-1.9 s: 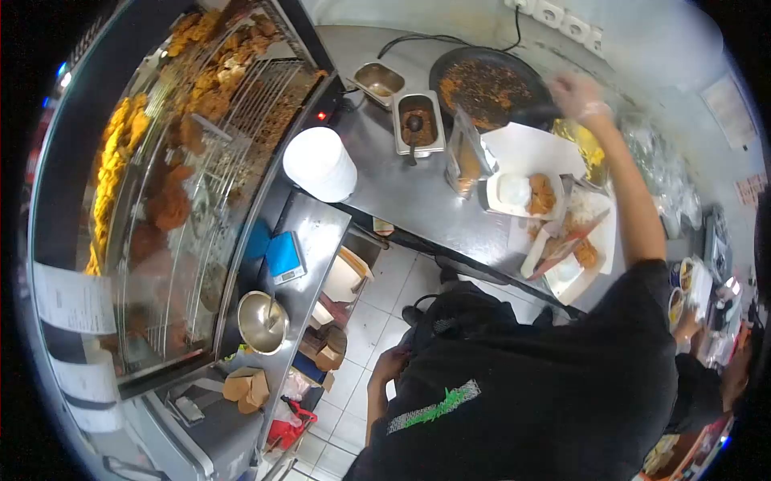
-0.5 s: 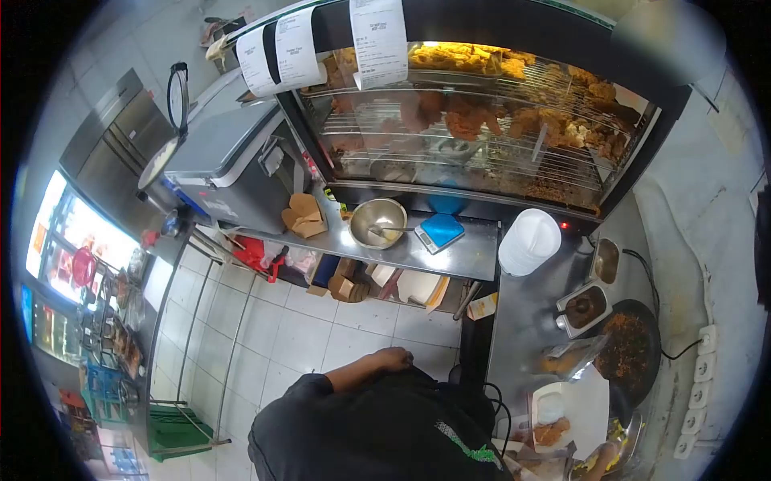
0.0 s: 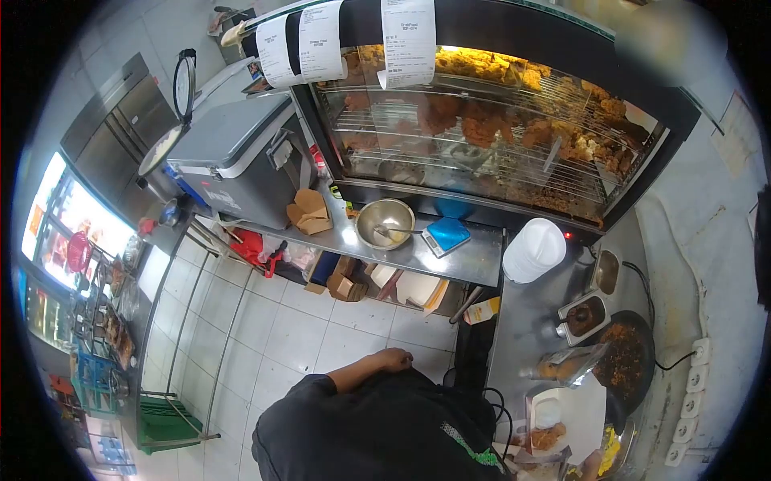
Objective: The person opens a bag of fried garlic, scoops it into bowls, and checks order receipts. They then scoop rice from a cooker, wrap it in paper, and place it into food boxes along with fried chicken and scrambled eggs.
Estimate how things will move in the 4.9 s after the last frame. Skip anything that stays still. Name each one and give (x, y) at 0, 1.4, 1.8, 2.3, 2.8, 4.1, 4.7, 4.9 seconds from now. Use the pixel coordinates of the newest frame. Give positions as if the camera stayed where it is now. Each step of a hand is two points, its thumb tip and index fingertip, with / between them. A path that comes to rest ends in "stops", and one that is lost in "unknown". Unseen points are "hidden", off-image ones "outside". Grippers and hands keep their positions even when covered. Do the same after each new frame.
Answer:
small metal scoop: hidden outside outside outside (611, 438) (585, 449) (580, 443) (573, 451)
left hand: (409, 366)/(411, 360) (398, 346)/(405, 345) (437, 378)/(444, 379) (512, 397)/(517, 393) (535, 404)/(541, 388) (523, 398)/(533, 388) (519, 392)/(525, 386) (521, 393)/(527, 387)
right hand: (594, 447)/(593, 445) outside outside outside (605, 445)/(604, 446) (580, 463)/(580, 454) (569, 458)/(571, 455) (572, 461)/(569, 454)

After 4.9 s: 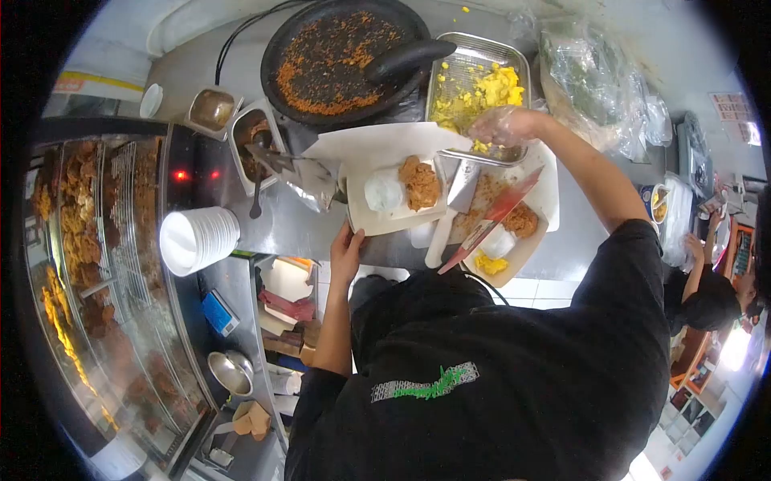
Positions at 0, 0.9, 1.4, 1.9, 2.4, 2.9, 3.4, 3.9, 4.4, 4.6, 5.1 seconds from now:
small metal scoop: (465, 130) (420, 186) (374, 215) (478, 177) (493, 76) hidden hidden hidden hidden hidden hidden
paper meal box with rice and chicken: (393, 185) (393, 186) (396, 185) (386, 182) (390, 181) (396, 181) (397, 188) (402, 220) (405, 211) (429, 214) (521, 222)
paper meal box with rice and chicken: (502, 238) (502, 238) (502, 238) (502, 238) (502, 238) (499, 240) (526, 258) (589, 244) (582, 218) (584, 219) (596, 238)
left hand: (361, 231)/(357, 214) (355, 232)/(360, 218) (353, 234)/(357, 216) (351, 224)/(357, 219) (353, 227)/(347, 217) (354, 216)/(357, 205) (355, 224)/(359, 206) (355, 262)/(361, 245) (368, 261)/(371, 239) (385, 261)/(391, 242) (480, 252)/(476, 231)
right hand: (482, 134)/(470, 134) (432, 247)/(435, 231) (378, 256)/(389, 230) (484, 227)/(476, 203) (511, 95)/(511, 79) (535, 230)/(536, 214) (557, 279)/(553, 268) (593, 271)/(591, 273) (581, 244)/(579, 236) (574, 239)/(572, 230) (557, 225)/(555, 212)

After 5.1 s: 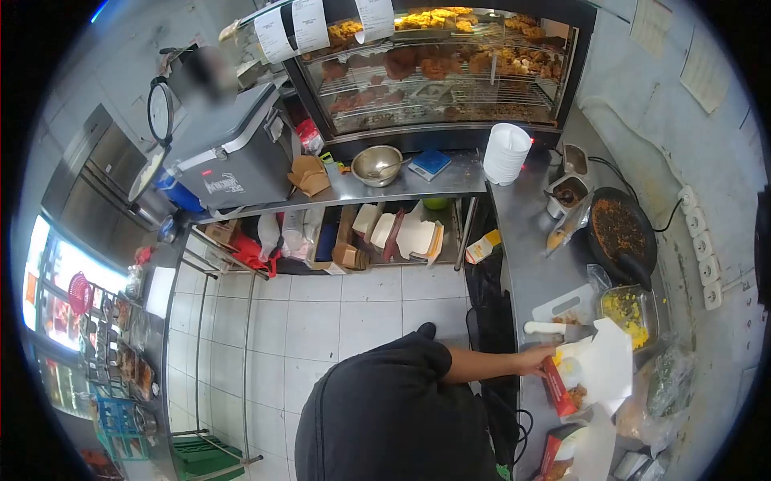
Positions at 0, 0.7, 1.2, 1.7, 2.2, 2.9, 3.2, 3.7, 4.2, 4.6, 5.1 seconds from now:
paper meal box with rice and chicken: (578, 375) (562, 381) (563, 381) (556, 381) (561, 402) stops
paper meal box with rice and chicken: (569, 457) (561, 456) (559, 458) (554, 450) (560, 460) stops
left hand: (555, 352)/(560, 349) (560, 353)/(566, 347) (572, 348)/(573, 341) (554, 347)/(560, 341) (559, 368)/(565, 363) (549, 368)/(553, 360) (499, 394)/(508, 388) outside/(441, 480) outside outside outside
right hand: (566, 422)/(571, 419) (561, 441)/(566, 439) (557, 453)/(562, 451) (530, 473)/(539, 473) outside/(539, 480) outside outside outside outside outside outside

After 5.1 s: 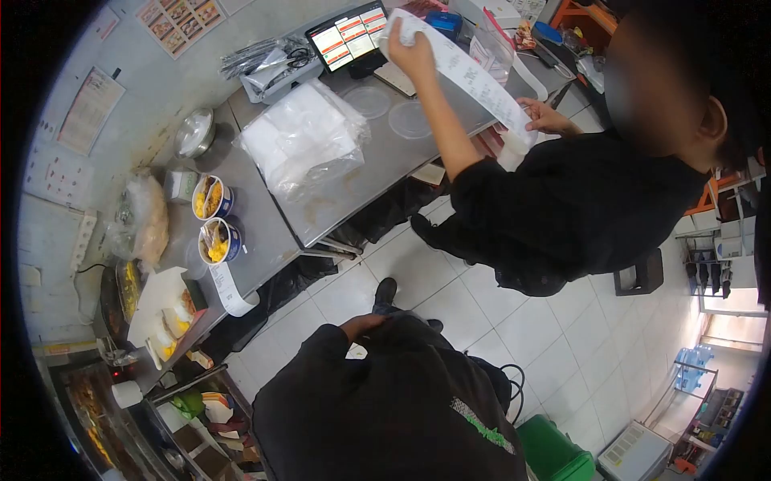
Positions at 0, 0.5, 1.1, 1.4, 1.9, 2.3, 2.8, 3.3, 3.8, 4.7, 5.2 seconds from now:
white paper order receipt: hidden hidden hidden hidden hidden hidden hidden hidden (107, 389) (206, 341) (237, 305)
left hand: (389, 317)/(390, 328) (412, 322)/(416, 328) (354, 378)/(356, 371) (309, 374)/(309, 365) (181, 377)/(176, 377) (168, 355)/(168, 348) (192, 456)/(191, 456) unknown
right hand: (483, 380)/(482, 382) (495, 386)/(494, 388) (513, 375)/(512, 378) (486, 374)/(488, 373) (403, 395)/(408, 388) (286, 351)/(287, 347) (208, 359)/(214, 356) (214, 390)/(218, 385) (186, 381)/(193, 373) (179, 319)/(179, 317) (178, 325)/(177, 320)

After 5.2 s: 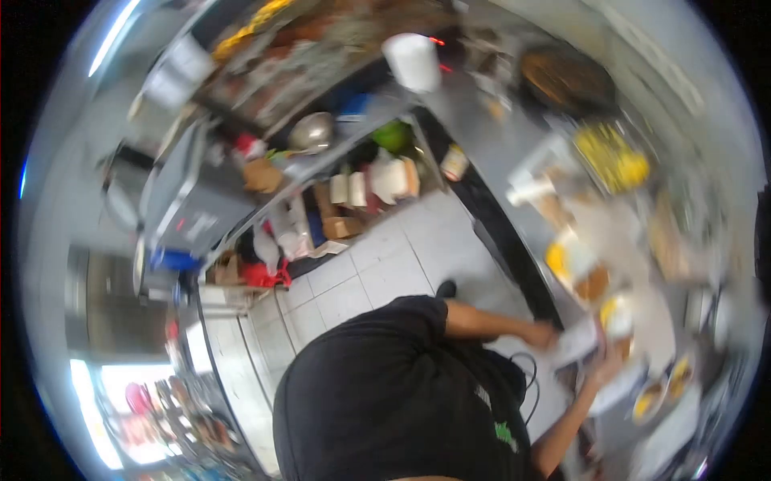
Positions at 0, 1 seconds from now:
left hand: (549, 348)/(549, 345) (191, 85)/(184, 80)
right hand: (603, 340)/(607, 332) (407, 193)/(409, 191)

